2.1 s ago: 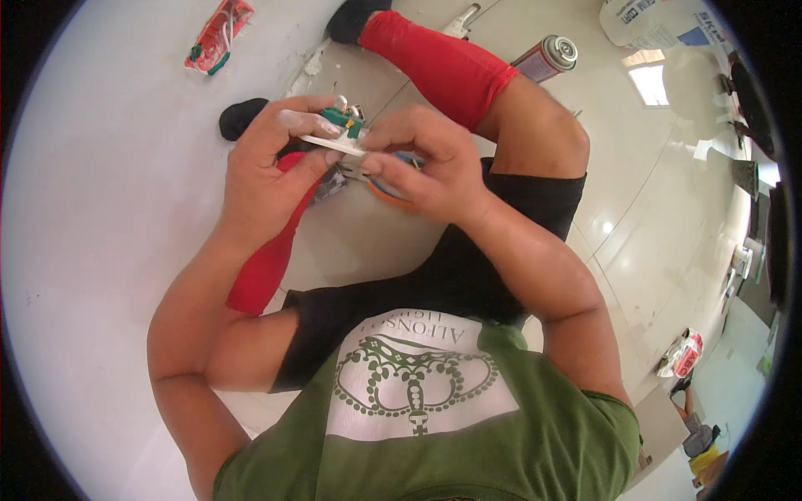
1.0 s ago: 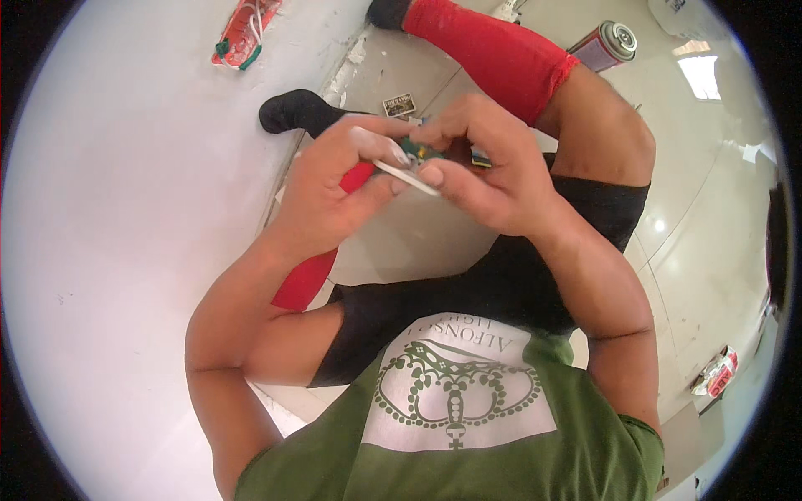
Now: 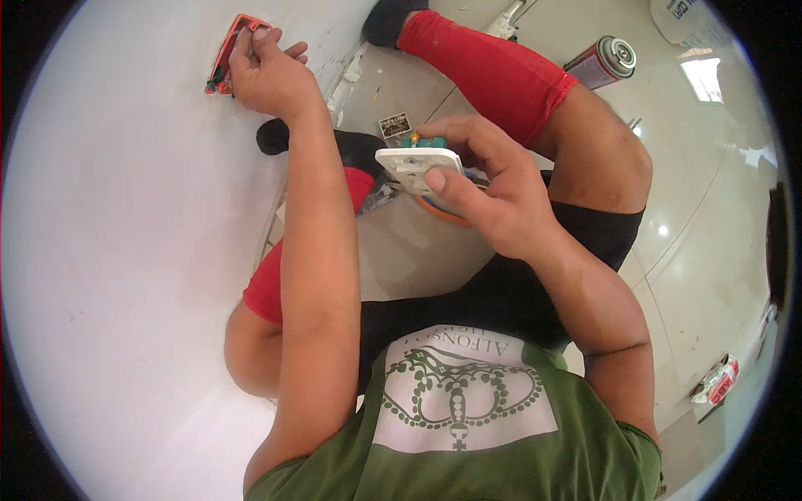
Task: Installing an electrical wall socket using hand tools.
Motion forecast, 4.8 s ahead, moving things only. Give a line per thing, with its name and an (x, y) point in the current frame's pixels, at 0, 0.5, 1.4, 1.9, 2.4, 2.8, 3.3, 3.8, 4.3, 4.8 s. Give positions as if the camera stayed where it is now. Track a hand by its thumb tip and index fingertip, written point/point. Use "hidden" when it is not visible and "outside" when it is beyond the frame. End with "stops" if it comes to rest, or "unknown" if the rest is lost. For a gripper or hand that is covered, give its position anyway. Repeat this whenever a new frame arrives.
white wall socket with green terminals: (417, 167) (419, 167) (421, 169) (408, 178) (449, 108) (486, 79) (490, 93) (487, 92) (469, 123) (371, 162)
left hand: (258, 35)/(256, 29) (253, 28)/(255, 25) (251, 31)/(256, 26) (291, 32)/(256, 25) (361, 71)/(362, 65) (463, 93)/(456, 69) (471, 104)/(471, 80) (469, 103)/(467, 83) (487, 143)/(471, 82) (357, 155)/(347, 143)
right hand: (432, 180)/(428, 136) (434, 179)/(429, 139) (435, 176)/(430, 136) (422, 187)/(416, 146) (446, 139)/(459, 93) (479, 129)/(508, 70) (506, 113)/(511, 83) (507, 108)/(504, 88) (481, 108)/(478, 100) (426, 165)/(439, 146)

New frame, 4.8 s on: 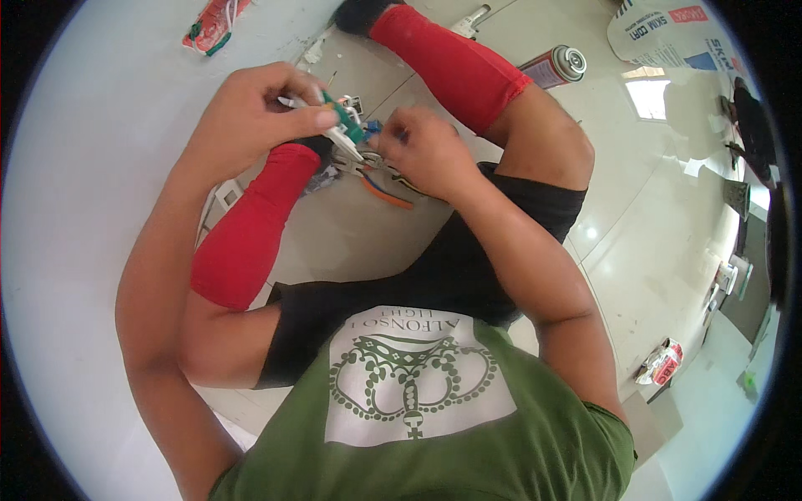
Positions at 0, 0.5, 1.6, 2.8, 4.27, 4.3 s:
white wall socket with green terminals: (336, 127) (309, 105) (300, 93) (287, 103) (276, 28) (268, 24)
black and yellow pliers: (391, 170) (396, 172) (381, 128) (372, 128) (220, 107) (207, 107)
left hand: (324, 118)/(314, 108) (245, 108)/(254, 103) (279, 107)/(282, 87) (249, 105)/(243, 70) (248, 168)/(247, 137) (228, 171)/(225, 140)
right hand: (380, 142)/(393, 126) (410, 182)/(421, 163) (400, 176)/(393, 139) (402, 176)/(396, 147) (373, 216)/(373, 198) (377, 217)/(378, 198)

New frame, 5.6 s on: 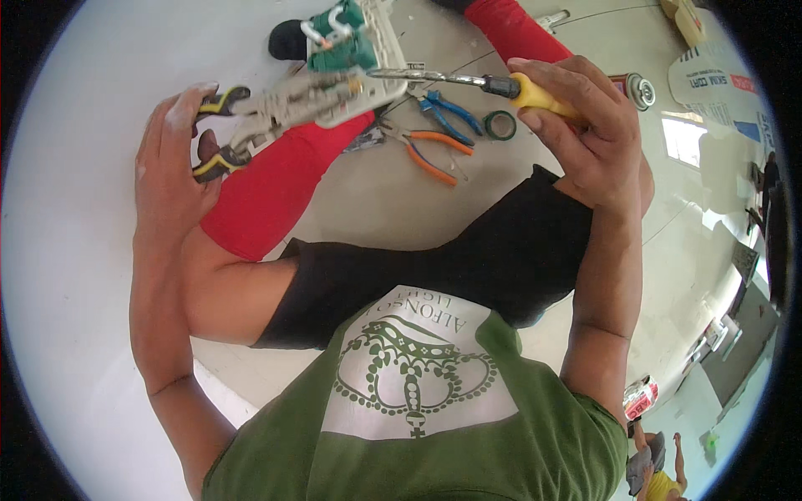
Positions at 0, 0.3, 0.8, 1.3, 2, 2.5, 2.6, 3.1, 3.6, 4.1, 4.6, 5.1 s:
white wall socket with green terminals: (355, 56) (334, 11) (370, 13) (373, 11) (318, 71) (452, 33) (459, 39) (453, 41) (508, 49) (490, 52) (475, 60) (472, 58)
black and yellow pliers: (261, 120) (241, 74) (274, 74) (275, 74) (378, 173) (251, 54) (266, 59) (281, 80) (354, 109) (376, 133) (373, 133) (364, 132)
yellow-handled screwdriver: (504, 86) (513, 65) (499, 58) (495, 55) (505, 68) (461, 82) (462, 69) (459, 55) (553, 32) (535, 32) (521, 35) (518, 38)
left hand: (200, 136)/(211, 87) (247, 138)/(258, 91) (276, 141)/(291, 101) (284, 147)/(301, 100) (337, 202)/(360, 158) (243, 139)/(264, 94) (250, 147)/(280, 92) (259, 172)/(296, 110) (287, 180)/(329, 130) (311, 187)/(345, 148) (305, 179)/(335, 144) (307, 197)/(339, 180)
right hand: (531, 114)/(527, 64) (529, 102)/(535, 63) (513, 103)/(523, 62) (510, 99)/(522, 60) (541, 97)/(492, 88) (454, 101)/(467, 90) (455, 86)/(469, 71) (457, 56)/(469, 42) (546, 32)/(489, 28) (534, 30)/(474, 31) (503, 39)/(459, 45) (490, 29)/(467, 46)

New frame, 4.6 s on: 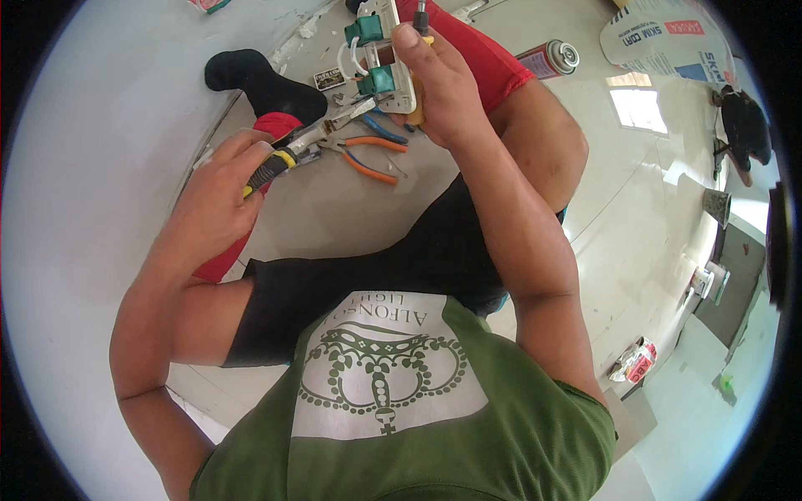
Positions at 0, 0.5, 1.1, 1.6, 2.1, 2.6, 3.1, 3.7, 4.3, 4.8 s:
white wall socket with green terminals: (378, 56) (376, 56) (370, 62) (382, 69) (378, 71) (358, 59) (353, 60) (401, 144) (415, 143) (415, 146)
black and yellow pliers: (303, 143) (295, 143) (291, 145) (291, 146) (290, 146) (284, 146) (293, 169) (377, 221) (384, 218) (384, 219)
yellow-handled screwdriver: (421, 25) (418, 29) (418, 45) (411, 113) (406, 114) (402, 94) (538, 13) (456, 89) (430, 117) (424, 123)
left hand: (247, 194)/(270, 158) (251, 210)/(277, 190) (245, 215)/(280, 191) (241, 203)/(278, 172) (242, 205)/(277, 177) (245, 206)/(262, 189) (268, 219)/(274, 181) (367, 259)/(364, 231) (371, 259)/(370, 230) (370, 260)/(373, 232)
right hand: (398, 32)/(369, 48) (385, 25)/(375, 47) (382, 21)/(371, 43) (397, 15)/(360, 52) (397, 15)/(353, 36) (389, 23)/(373, 46) outside (492, 6)/(464, 18) outside/(465, 6) outside/(458, 7)

